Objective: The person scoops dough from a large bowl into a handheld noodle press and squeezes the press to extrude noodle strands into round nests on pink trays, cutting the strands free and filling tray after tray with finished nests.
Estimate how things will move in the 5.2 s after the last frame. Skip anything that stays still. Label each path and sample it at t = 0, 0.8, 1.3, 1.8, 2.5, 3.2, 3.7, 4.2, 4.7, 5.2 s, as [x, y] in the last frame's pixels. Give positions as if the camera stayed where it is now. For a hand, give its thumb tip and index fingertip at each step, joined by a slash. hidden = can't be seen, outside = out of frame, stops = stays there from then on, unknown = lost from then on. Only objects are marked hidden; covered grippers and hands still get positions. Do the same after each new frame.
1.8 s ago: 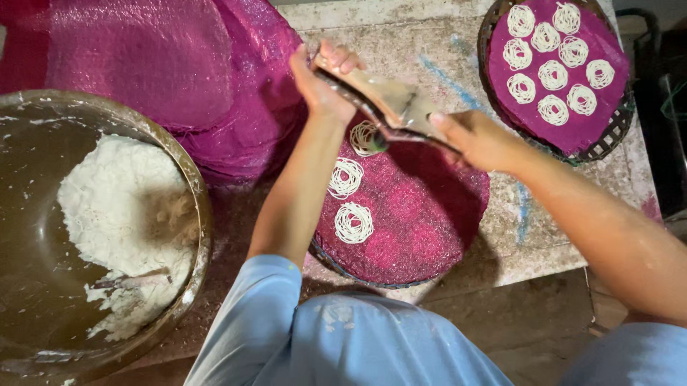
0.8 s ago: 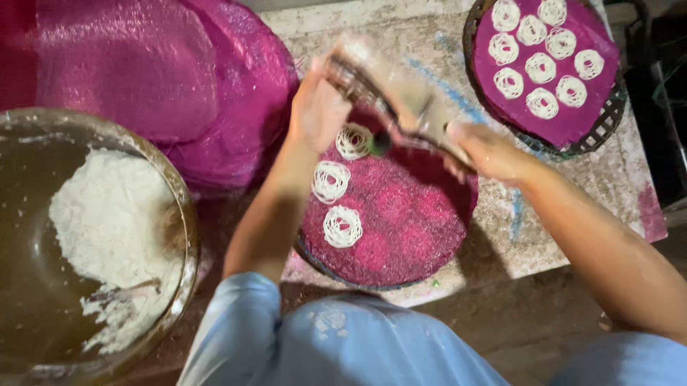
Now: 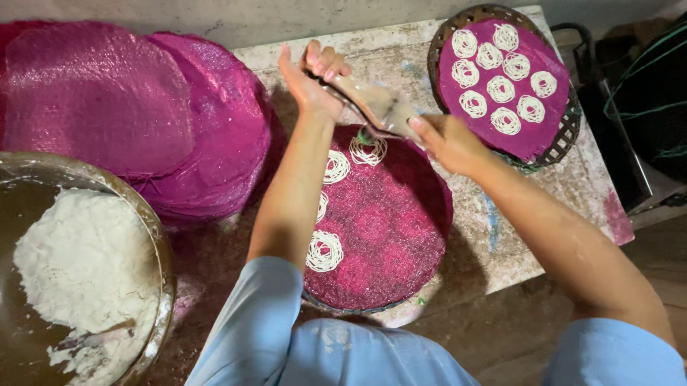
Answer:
wooden handheld noodle press: [374, 107] [424, 92] [357, 324] [362, 281] [259, 193] [214, 245] [139, 330] outside outside outside
thin dough spatula: [97, 336] [97, 336] [97, 336] [97, 336] [97, 336] [97, 336] [97, 336] [78, 327] [82, 329] [74, 329]
white noodle nest: [368, 148] [368, 148] [368, 148] [368, 148] [366, 150] [380, 155] [119, 377] outside outside outside
left hand: [287, 45]/[312, 67] [373, 114]/[376, 109] [341, 337]/[352, 308] [310, 269]/[317, 247] [270, 225]/[277, 221] [232, 280]/[237, 260] [177, 321]/[119, 300] outside outside outside
right hand: [417, 122]/[420, 141] [450, 126]/[445, 132] [430, 309]/[433, 288] [467, 346]/[477, 335] [368, 165]/[353, 130] [370, 159]/[369, 151] [171, 373]/[97, 382] [101, 336]/[95, 320] [88, 351]/[96, 342] [72, 351]/[78, 331]

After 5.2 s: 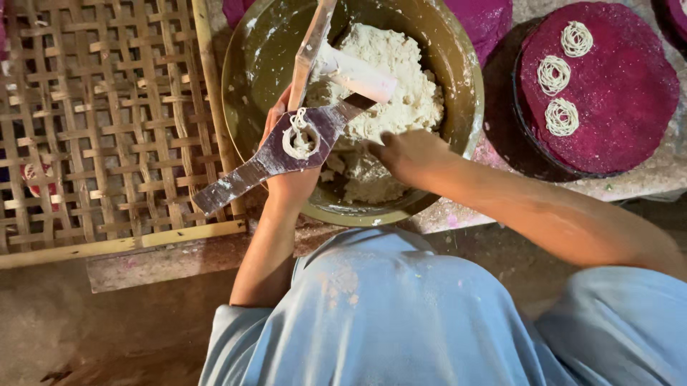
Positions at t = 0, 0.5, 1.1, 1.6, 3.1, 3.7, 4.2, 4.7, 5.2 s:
wooden handheld noodle press: [303, 123] [304, 123] [303, 120] [342, 117] [333, 50] [358, 110] [351, 107] [319, 50] [281, 32]
thin dough spatula: [360, 148] [372, 143] [364, 186] [422, 135] [392, 87] [441, 122] [432, 128] [366, 122] [374, 147]
left hand: [327, 123]/[314, 108] [330, 129]/[312, 100] [329, 123]/[302, 91] [346, 134]/[337, 84] [353, 78]/[333, 17] [375, 132]/[377, 79] [357, 136]/[362, 79] [336, 78]/[299, 5] [317, 57]/[311, 47]
right hand: [386, 155]/[376, 145] [417, 155]/[406, 149] [405, 201]/[403, 199] [460, 144]/[450, 157] [411, 116]/[404, 85] [430, 139]/[417, 124] [414, 138]/[404, 122] [397, 139]/[385, 106] [414, 162]/[405, 146]

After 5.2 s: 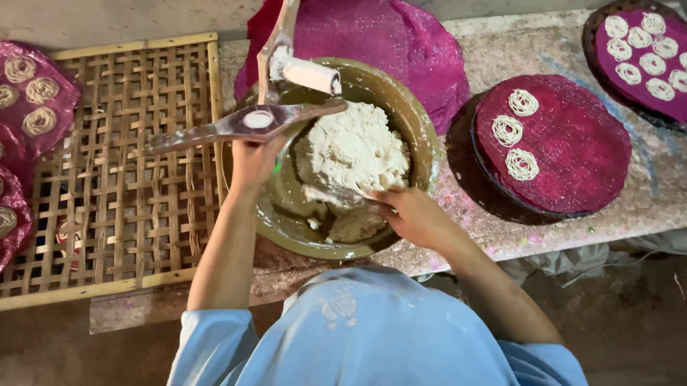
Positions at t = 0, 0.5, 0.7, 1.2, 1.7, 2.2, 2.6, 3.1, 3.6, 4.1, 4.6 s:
wooden handheld noodle press: [263, 107] [451, 210] [508, 242] [613, 184] [673, 154] [623, 158] [579, 149] [583, 146] [577, 141] [596, 143] [578, 118]
thin dough spatula: [349, 196] [363, 203] [369, 206] stops
round tray with dark pink mesh liner: [551, 145] [551, 145] [551, 145] [551, 145] [518, 147] [560, 133] stops
left hand: [291, 124]/[288, 117] [423, 239]/[426, 207] [503, 263]/[515, 224] [591, 202]/[581, 171] [458, 153]/[449, 133] [557, 95]/[589, 76] [510, 94]/[524, 97] [517, 92]/[530, 94] [504, 136]/[508, 138] [523, 92]/[553, 87] [509, 65]/[529, 74]
right hand: [380, 206]/[373, 193] [540, 195]/[528, 135] [555, 277]/[570, 250] outside/[607, 205] outside/[639, 195] [674, 172]/[620, 210] [628, 168]/[611, 207] [630, 167]/[628, 201] [638, 158]/[612, 181] [648, 162]/[619, 198] [621, 131]/[616, 167]

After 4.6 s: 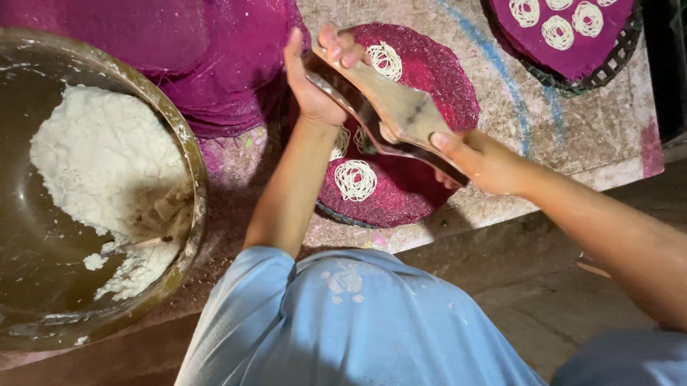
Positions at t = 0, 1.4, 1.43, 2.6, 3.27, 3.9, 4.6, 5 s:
wooden handheld noodle press: [392, 116] [438, 82] [440, 84] [447, 73] [465, 43] [453, 24] [464, 32] [470, 19]
left hand: [295, 31]/[322, 48] [361, 88]/[363, 62] [361, 79]/[366, 55] outside/[387, 6] [406, 55]/[400, 40] outside outside outside/[446, 20]
right hand: [441, 134]/[442, 174] [480, 112]/[462, 138] [478, 113]/[461, 144] [485, 91]/[481, 122] [500, 81]/[494, 106] [496, 47]/[486, 74] [504, 49]/[498, 69] [511, 45]/[499, 64]

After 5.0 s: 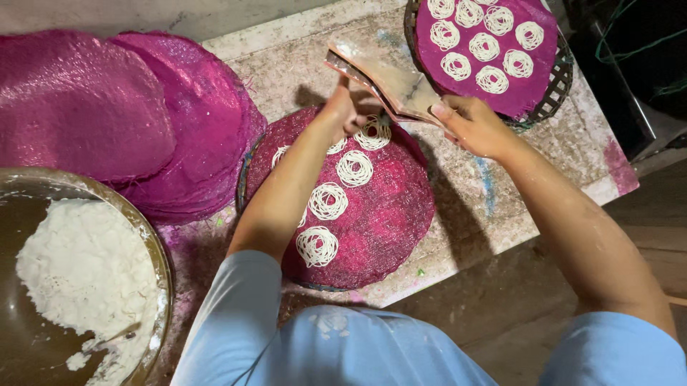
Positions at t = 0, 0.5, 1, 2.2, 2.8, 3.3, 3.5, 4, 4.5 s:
wooden handheld noodle press: [395, 90] [430, 79] outside outside outside outside outside [17, 343] outside
thin dough spatula: [114, 336] [114, 336] hidden [98, 345] [99, 338] outside outside outside outside
left hand: [345, 60]/[381, 90] [362, 122]/[363, 94] outside outside outside outside outside [27, 362]/[39, 329] outside
right hand: [433, 107]/[433, 121] [462, 120]/[455, 130] outside [131, 341]/[128, 327] [140, 337]/[136, 326] outside/[110, 378] outside outside outside

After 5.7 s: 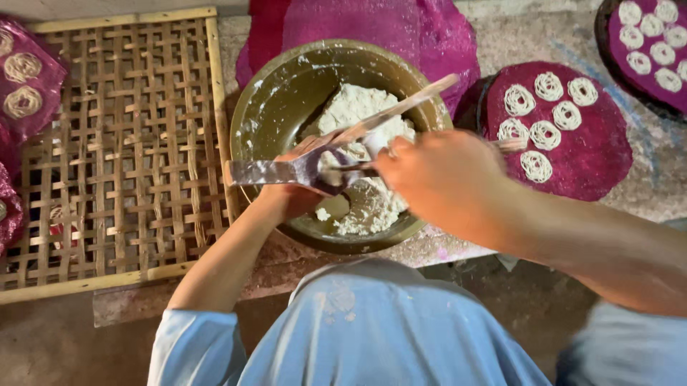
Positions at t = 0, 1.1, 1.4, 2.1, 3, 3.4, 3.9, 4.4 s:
wooden handheld noodle press: [320, 161] [312, 141] [250, 115] [389, 189] [527, 168] outside [630, 162] [587, 140]
thin dough spatula: [413, 159] [401, 147] [383, 120] [349, 138] stops
round tray with dark pink mesh liner: [556, 133] [556, 133] [556, 133] [556, 133] [556, 133] [551, 135] [580, 128] [580, 128]
left hand: [326, 155]/[342, 142] [328, 156]/[322, 113] [274, 132]/[274, 116] [375, 218]/[380, 186] [467, 202]/[467, 158] [484, 161]/[467, 135] [569, 86]/[588, 79] [528, 89]/[541, 85]
right hand: [409, 181]/[392, 160] [395, 157]/[375, 134] [434, 138]/[427, 129] [449, 177]/[450, 134] [571, 273]/[525, 213] outside outside/[622, 204] [631, 164]/[613, 201]

